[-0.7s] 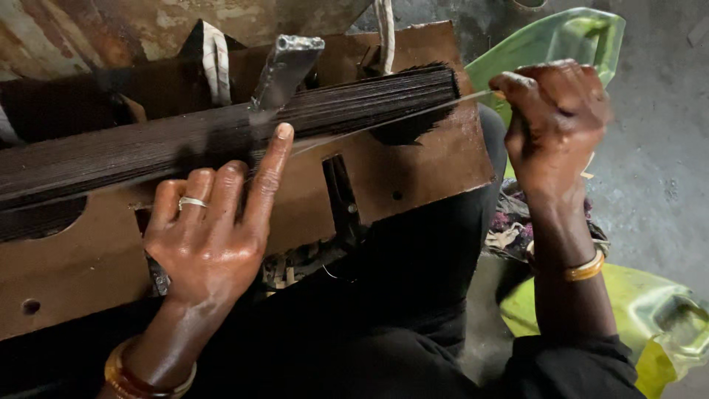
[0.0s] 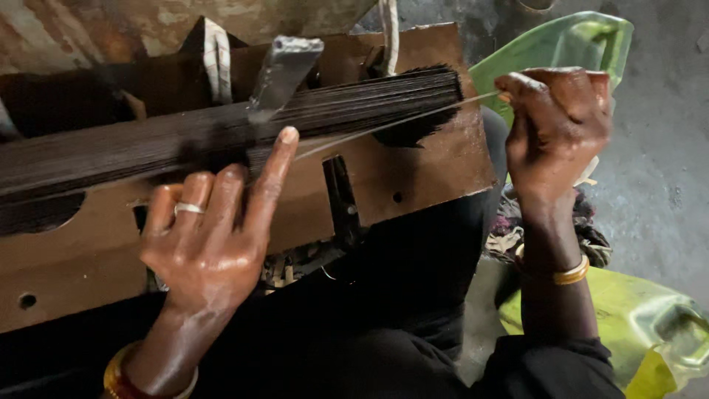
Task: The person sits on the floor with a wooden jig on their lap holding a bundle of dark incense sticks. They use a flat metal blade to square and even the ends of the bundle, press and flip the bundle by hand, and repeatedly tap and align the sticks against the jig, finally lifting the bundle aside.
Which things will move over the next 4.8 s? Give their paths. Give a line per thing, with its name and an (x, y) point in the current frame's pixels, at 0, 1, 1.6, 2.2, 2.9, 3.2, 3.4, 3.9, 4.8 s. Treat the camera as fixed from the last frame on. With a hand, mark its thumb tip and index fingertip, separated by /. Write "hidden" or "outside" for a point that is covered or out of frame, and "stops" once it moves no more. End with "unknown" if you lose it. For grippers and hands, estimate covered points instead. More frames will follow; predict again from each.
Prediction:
large rusty sheet: (155, 28) (155, 28) (155, 28) (155, 28) (155, 28) (155, 28) (155, 28) (199, 1) hidden
thin flat metal strip: (299, 153) (218, 150) (216, 146) (206, 150) (200, 156) (228, 143) stops
left hand: (218, 168)/(276, 143) (195, 141)/(179, 148) (197, 157)/(173, 81) (191, 173)/(163, 93) (185, 185)/(171, 109) (187, 182)/(182, 113) (192, 175)/(160, 81) (152, 6)/outside (251, 237)/(253, 207)
right hand: (522, 102)/(504, 86) (478, 118)/(462, 73) (393, 132)/(338, 96) (361, 125)/(299, 122) (362, 112)/(297, 130) (349, 125)/(295, 136) (340, 116)/(283, 122) (325, 251)/(294, 237) (364, 205)/(360, 151)

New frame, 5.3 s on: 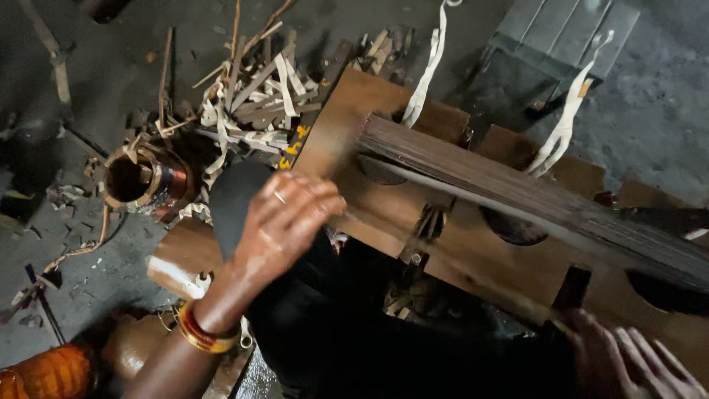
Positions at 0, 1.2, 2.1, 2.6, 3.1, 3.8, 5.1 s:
thin flat metal strip: (443, 266) (470, 197) (508, 217) (513, 215) (516, 220) (506, 216) (508, 212)
left hand: (327, 213)/(337, 200) (346, 123)/(336, 117) (347, 146)/(344, 141) (494, 199)/(490, 196) (498, 201)/(501, 192) (448, 195)/(499, 137) (475, 210)/(522, 147)
right hand: (568, 305)/(597, 267) (590, 288)/(595, 259) (599, 261)/(621, 250) (606, 252)/(624, 265) (607, 253)/(629, 259) (582, 258)/(640, 223) (632, 261)/(631, 236)

